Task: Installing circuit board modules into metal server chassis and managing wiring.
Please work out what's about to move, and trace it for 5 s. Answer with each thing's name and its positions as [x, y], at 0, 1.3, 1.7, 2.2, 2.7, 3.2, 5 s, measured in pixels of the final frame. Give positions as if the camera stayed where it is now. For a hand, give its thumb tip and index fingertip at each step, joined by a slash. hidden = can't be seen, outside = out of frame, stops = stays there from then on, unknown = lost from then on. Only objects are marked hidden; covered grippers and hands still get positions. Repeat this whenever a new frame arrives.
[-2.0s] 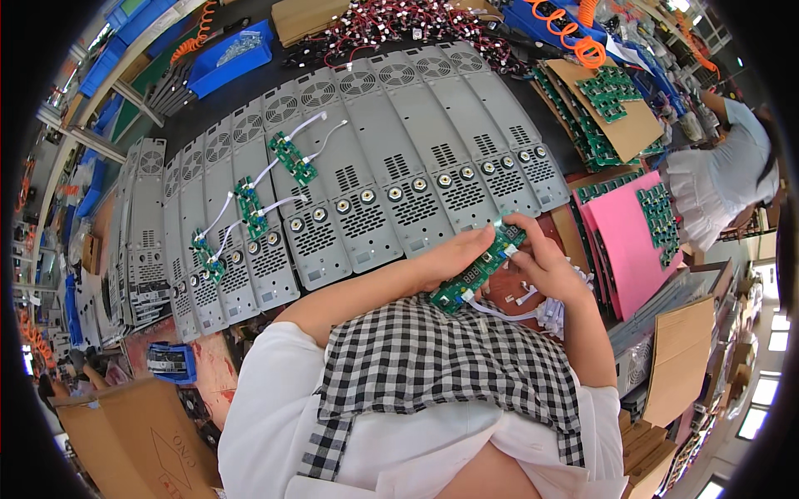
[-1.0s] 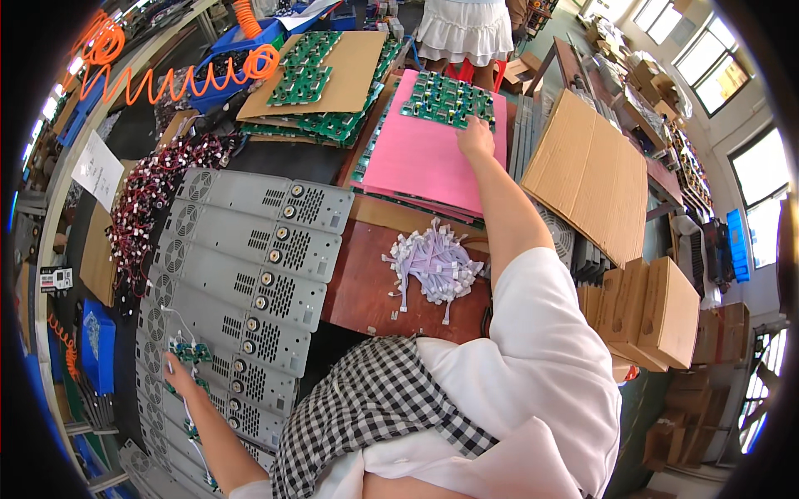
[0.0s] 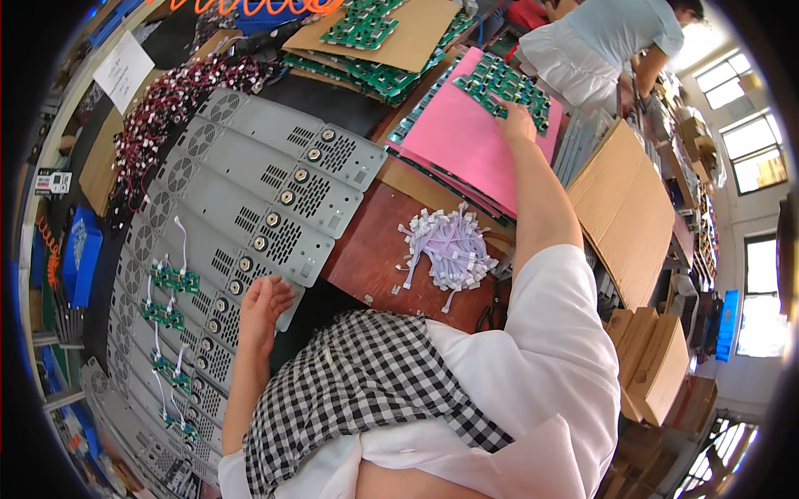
green circuit board with cable: [497, 107] [264, 282] [267, 283] [273, 280] [287, 289] [290, 307] [290, 300]
white ribbon cable: hidden hidden [443, 191] [455, 179] [319, 307] [320, 331] [339, 320]
left hand: [266, 279]/[279, 279] [231, 271]/[264, 261] [227, 269]/[269, 259] [231, 265]/[275, 261] [252, 264]/[289, 266] [257, 281]/[298, 294] [259, 277]/[299, 284]
right hand: [496, 121]/[501, 104] [410, 270]/[407, 268] [444, 179]/[439, 184] [481, 151]/[456, 151] [321, 307]/[323, 306] [321, 337]/[328, 332] [305, 275]/[310, 274]

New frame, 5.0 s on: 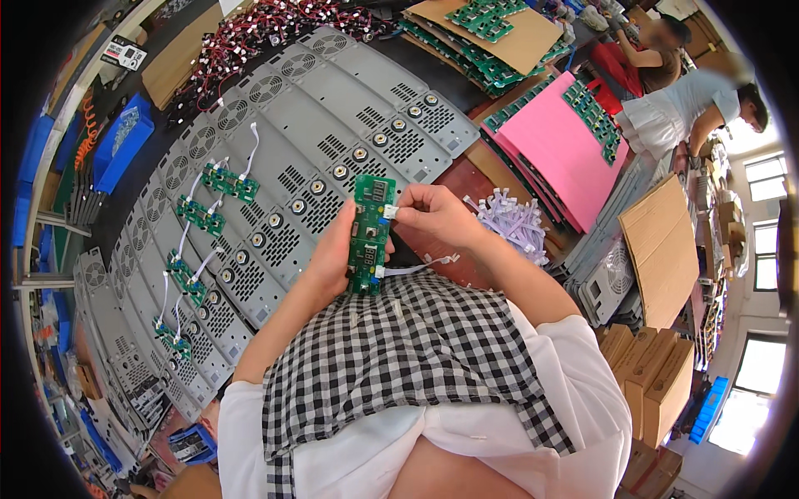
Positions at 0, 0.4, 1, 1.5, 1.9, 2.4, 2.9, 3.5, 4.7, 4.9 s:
green circuit board with cable: [371, 233] [376, 245] [338, 181] [404, 191] [444, 191] [428, 170] [432, 171] [424, 165] stops
small green circuit board with cable: hidden hidden hidden hidden hidden [461, 132] [446, 147] [445, 148] [455, 144] [454, 141]
white ribbon cable: [416, 267] [417, 277] [428, 169] [415, 247] [445, 251] [452, 210] [453, 212] [447, 197] [449, 189] [449, 189]
white ribbon cable: [392, 212] [396, 226] [355, 129] [471, 263] [484, 210] [493, 166] [487, 169] [485, 166] stops
left hand: [347, 199]/[384, 220] [358, 208]/[391, 230] [279, 171]/[327, 159] [354, 169]/[384, 163] [447, 215]/[435, 178] [436, 180]/[417, 153] [441, 184]/[422, 152] [431, 175]/[410, 145] [215, 215]/[217, 188] [220, 200]/[231, 177]
right hand: [395, 213]/[399, 215] [406, 231]/[379, 193] [419, 181]/[402, 193] [432, 219]/[423, 178] [461, 198]/[447, 167] [470, 153]/[449, 125] [458, 159]/[436, 139] [458, 159]/[434, 141] [475, 155]/[445, 136] [468, 158]/[462, 127]

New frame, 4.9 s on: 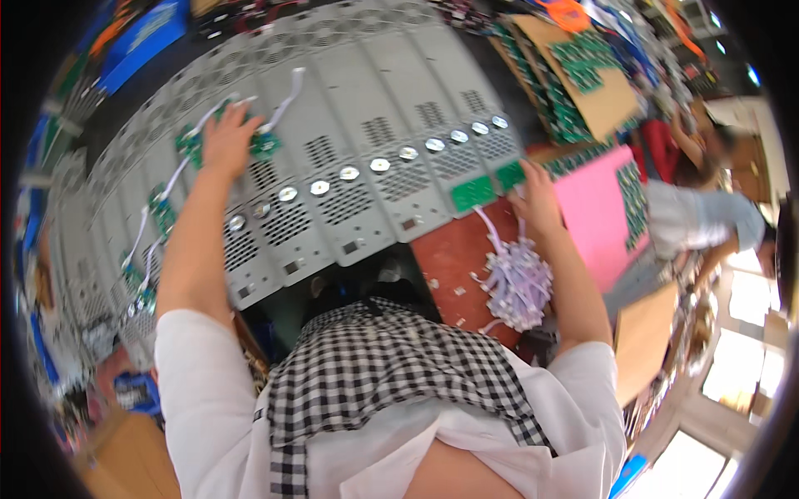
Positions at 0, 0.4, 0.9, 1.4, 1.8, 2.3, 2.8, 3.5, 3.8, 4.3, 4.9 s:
green circuit board with cable: [253, 140] [233, 107] [265, 323] [333, 312] [342, 283] [375, 229] [368, 226] [374, 235] stops
green circuit board with cable: [190, 143] [190, 143] [190, 143] [190, 143] [190, 143] [190, 143] [190, 143] [190, 143] [190, 143] [190, 143] [201, 160]
small green circuit board with cable: hidden hidden hidden hidden [410, 260] [407, 218] [403, 218] [400, 222] [403, 219] [415, 215] [427, 212]
left hand: [236, 141]/[256, 119] [224, 119]/[220, 90] [296, 267]/[313, 272] [329, 319]/[322, 289] [360, 294]/[341, 255] [389, 243]/[369, 200] [374, 242]/[361, 191] [379, 253]/[367, 199] [379, 246]/[365, 193] [356, 237]/[341, 200] [230, 348]/[218, 339]
right hand: [513, 195]/[521, 164] [521, 218]/[532, 198] [316, 299]/[270, 277] [346, 320]/[334, 284] [403, 276]/[404, 238] [414, 233]/[399, 202] [409, 232]/[394, 201] [409, 235]/[394, 202] [410, 237]/[398, 199] [424, 230]/[424, 189] [235, 176]/[231, 157]

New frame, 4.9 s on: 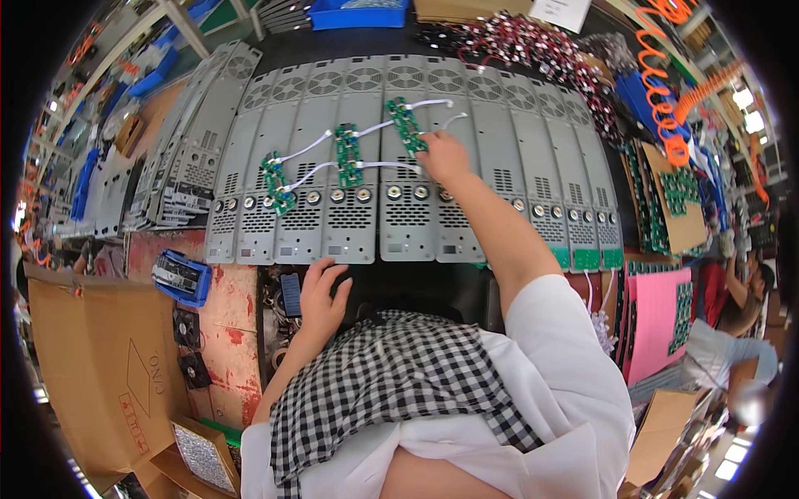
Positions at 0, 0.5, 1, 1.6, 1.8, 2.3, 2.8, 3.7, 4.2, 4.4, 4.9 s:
green circuit board with cable: [407, 127] [413, 122] [435, 265] [412, 243] [416, 244] [418, 244] [405, 245] stops
green circuit board with cable: [348, 155] [348, 155] [348, 155] [348, 155] [348, 155] [348, 155] [348, 155] [352, 216] [314, 261] [322, 246] [330, 245]
left hand: [348, 283]/[342, 269] [330, 238]/[302, 196] [414, 275]/[419, 248] [421, 261]/[414, 222] [415, 261]/[420, 223] [419, 263]/[424, 221] [358, 269]/[351, 240] [304, 238]/[294, 210] [308, 283]/[300, 250] [309, 267]/[305, 232] [317, 266]/[310, 225]
right hand: [420, 157]/[423, 141] [430, 125]/[435, 125] [445, 289]/[455, 243] [448, 260]/[460, 224] [444, 264]/[449, 233] [443, 266]/[446, 230] [371, 209]/[370, 183] [354, 198]/[370, 173] [331, 265]/[335, 233] [341, 264]/[339, 232] [332, 255]/[330, 221]

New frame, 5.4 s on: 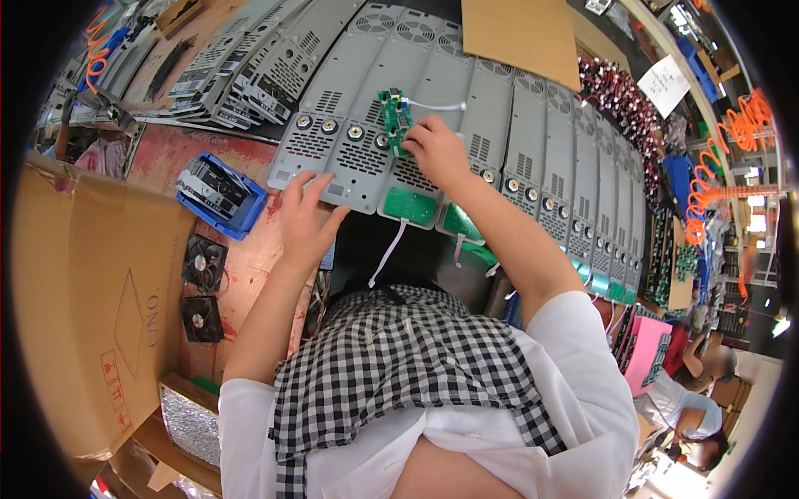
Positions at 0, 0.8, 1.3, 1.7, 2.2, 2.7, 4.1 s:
green circuit board with cable: [396, 122] [397, 186] [394, 197] [373, 204] [338, 206] [302, 178] [294, 171]
small green circuit board with cable: hidden hidden hidden hidden hidden [369, 170] [329, 174]
left hand: [343, 210]/[329, 176] [366, 197]/[369, 158] [375, 209]/[375, 175] [370, 219]/[368, 194] [337, 217]/[337, 190] [307, 198]/[309, 160] [297, 202]/[308, 157]
right hand: [407, 145]/[410, 140] [422, 204]/[438, 159] [409, 222]/[422, 175] [391, 225]/[401, 185] [358, 233]/[367, 200] [367, 186]/[381, 154] [324, 191]/[337, 161]

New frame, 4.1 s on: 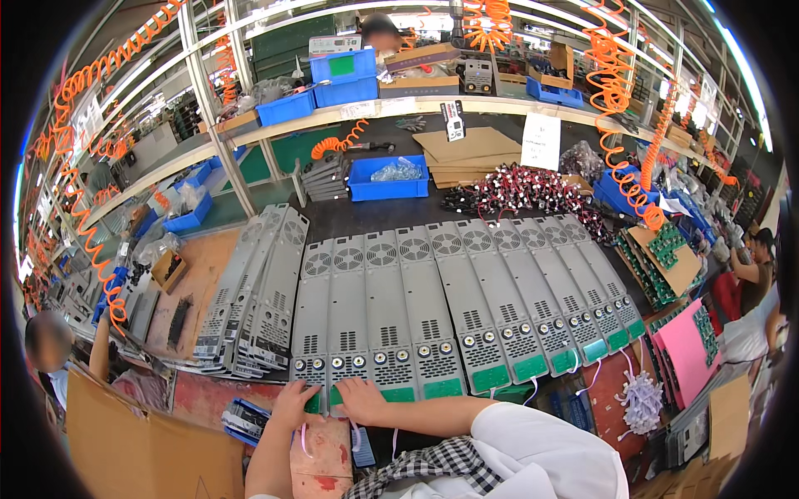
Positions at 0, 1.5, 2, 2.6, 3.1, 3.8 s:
left hand: [322, 421]/[317, 388] [325, 447]/[322, 442] [319, 446]/[321, 443] [437, 351]/[438, 349] [654, 430]/[656, 426] [241, 360]/[241, 370]
right hand: [338, 409]/[339, 385] [343, 398]/[344, 380] [350, 413]/[348, 394] [523, 367]/[544, 338] unknown

